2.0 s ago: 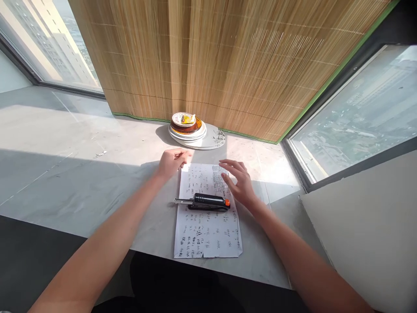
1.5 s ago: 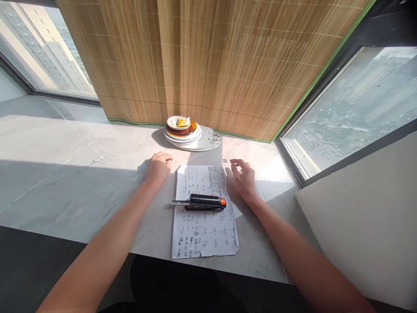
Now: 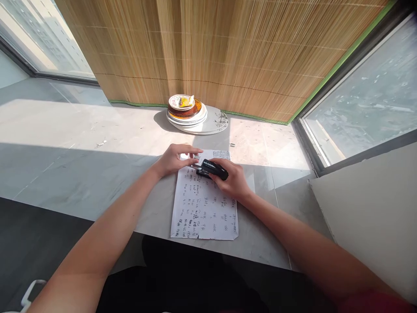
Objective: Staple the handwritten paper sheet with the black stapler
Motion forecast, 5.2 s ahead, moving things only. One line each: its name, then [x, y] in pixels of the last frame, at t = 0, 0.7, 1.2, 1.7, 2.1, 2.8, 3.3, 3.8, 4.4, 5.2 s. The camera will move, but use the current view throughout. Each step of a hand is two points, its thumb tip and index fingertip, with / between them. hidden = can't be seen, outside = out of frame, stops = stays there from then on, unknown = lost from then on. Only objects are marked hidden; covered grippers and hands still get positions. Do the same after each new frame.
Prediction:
black stapler: [212, 170] [213, 170] [213, 170] [219, 167] [220, 173] [252, 169] [247, 174] [248, 174] [231, 172] [217, 174]
left hand: [199, 160]/[203, 154] [199, 169]/[201, 167] [199, 170]/[202, 167] [197, 165]/[200, 163] [200, 174]/[201, 160] [210, 177]/[212, 174] [213, 194]/[229, 188] [215, 197]/[230, 190] [219, 201]/[232, 190] [220, 203]/[232, 190]
right hand: [211, 173]/[208, 164] [212, 174]/[208, 164] [212, 173]/[209, 163] [215, 171]/[213, 160] [217, 177]/[212, 167] [244, 173]/[242, 163] [246, 179]/[241, 168] [248, 181]/[240, 173] [236, 181]/[228, 169] [235, 179]/[221, 170]

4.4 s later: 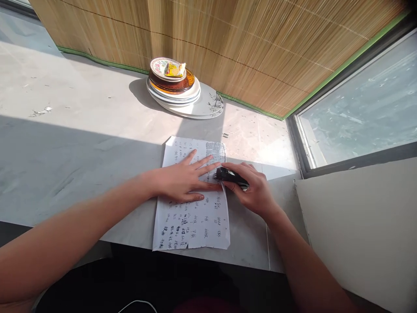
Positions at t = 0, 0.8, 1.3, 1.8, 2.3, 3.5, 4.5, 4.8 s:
black stapler: [231, 177] [221, 175] [221, 174] [245, 168] [204, 168] [175, 182] stops
left hand: [205, 201]/[221, 188] [206, 202]/[220, 189] [207, 202]/[220, 189] [204, 199]/[218, 189] [168, 125]/[166, 138] [58, 180]/[74, 167] [69, 178]/[82, 175] [70, 178]/[82, 175]
right hand: [227, 180]/[220, 165] [225, 177]/[212, 166] [225, 177]/[209, 168] [242, 172]/[238, 155] [205, 175]/[210, 174] [134, 149]/[144, 129] [199, 165]/[199, 165] [217, 192]/[219, 191]

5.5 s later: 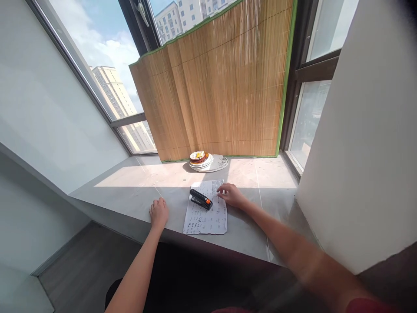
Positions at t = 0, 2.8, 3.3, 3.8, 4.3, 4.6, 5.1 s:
left hand: [164, 202]/[166, 204] [187, 202]/[194, 197] stops
right hand: [219, 195]/[217, 194] [191, 208]/[188, 210] [208, 202]/[207, 196] [213, 189]/[216, 198] [211, 190]/[212, 192] [210, 191]/[214, 197] [212, 193]/[213, 199]

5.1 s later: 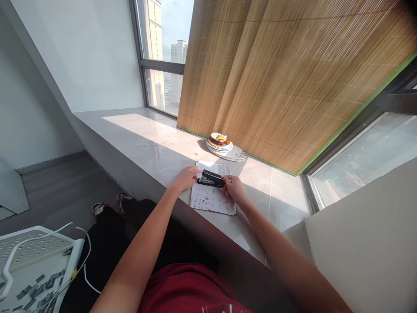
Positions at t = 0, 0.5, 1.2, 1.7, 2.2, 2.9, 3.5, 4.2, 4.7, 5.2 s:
left hand: [195, 176]/[202, 172] [192, 176]/[202, 172] [192, 166]/[197, 163] [200, 167]/[203, 163] [212, 160]/[209, 160] [228, 166]/[224, 163] [196, 159]/[200, 158] [193, 162]/[196, 162] [203, 167]/[204, 165] [204, 171]/[205, 164]
right hand: [223, 177]/[221, 183] [225, 173]/[224, 181] [221, 179]/[216, 176] [221, 179]/[215, 177] [215, 176]/[218, 173] [232, 169]/[233, 170] [240, 177]/[238, 176] [232, 170]/[228, 172] [214, 183]/[213, 173] [214, 183]/[213, 174]

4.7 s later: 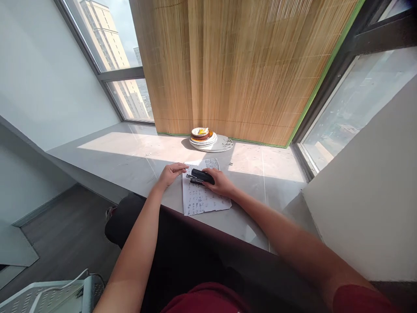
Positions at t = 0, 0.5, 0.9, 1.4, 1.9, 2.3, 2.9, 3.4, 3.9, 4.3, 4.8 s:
black stapler: [202, 177] [202, 177] [202, 177] [202, 177] [203, 182] [211, 172] [229, 171] [227, 173] [227, 173] [222, 175] [217, 176]
handwritten paper sheet: [205, 189] [205, 189] [205, 189] [205, 189] [205, 189] [205, 189] [205, 189] [200, 190] [201, 192] [200, 194] [195, 195]
left hand: [187, 170]/[189, 168] [189, 174]/[190, 166] [191, 177]/[192, 167] [190, 177]/[190, 163] [195, 185]/[198, 169] [198, 176]/[199, 167] [206, 186]/[212, 179] [208, 189]/[216, 181] [208, 191]/[219, 184] [209, 193]/[220, 187] [211, 194]/[220, 188]
right hand: [204, 183]/[200, 172] [204, 183]/[201, 174] [204, 183]/[201, 174] [204, 183]/[201, 174] [205, 185]/[200, 176] [210, 174]/[209, 166] [229, 173]/[225, 167] [225, 175]/[221, 168] [226, 175]/[221, 168] [219, 177]/[212, 169] [217, 177]/[206, 171]

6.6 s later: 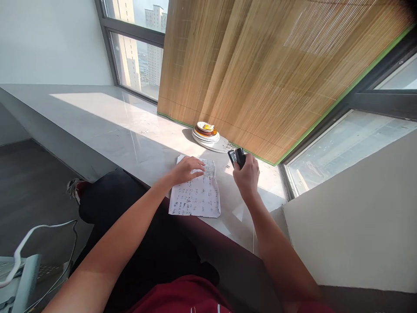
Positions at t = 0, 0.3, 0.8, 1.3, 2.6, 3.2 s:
black stapler: [238, 159] [193, 171] [220, 202] [208, 193] stops
handwritten paper sheet: [195, 187] [195, 187] [230, 206] [232, 204] [196, 190] [197, 191]
left hand: [203, 173]/[205, 173] [174, 144]/[174, 148] [157, 141]/[153, 152] [152, 140]/[151, 157] [183, 165]/[185, 166] [183, 165]/[185, 165]
right hand: [237, 164]/[239, 161] [191, 173]/[195, 170] [222, 187]/[228, 186] [216, 170]/[219, 163] [193, 164]/[193, 155] [208, 176]/[208, 164]

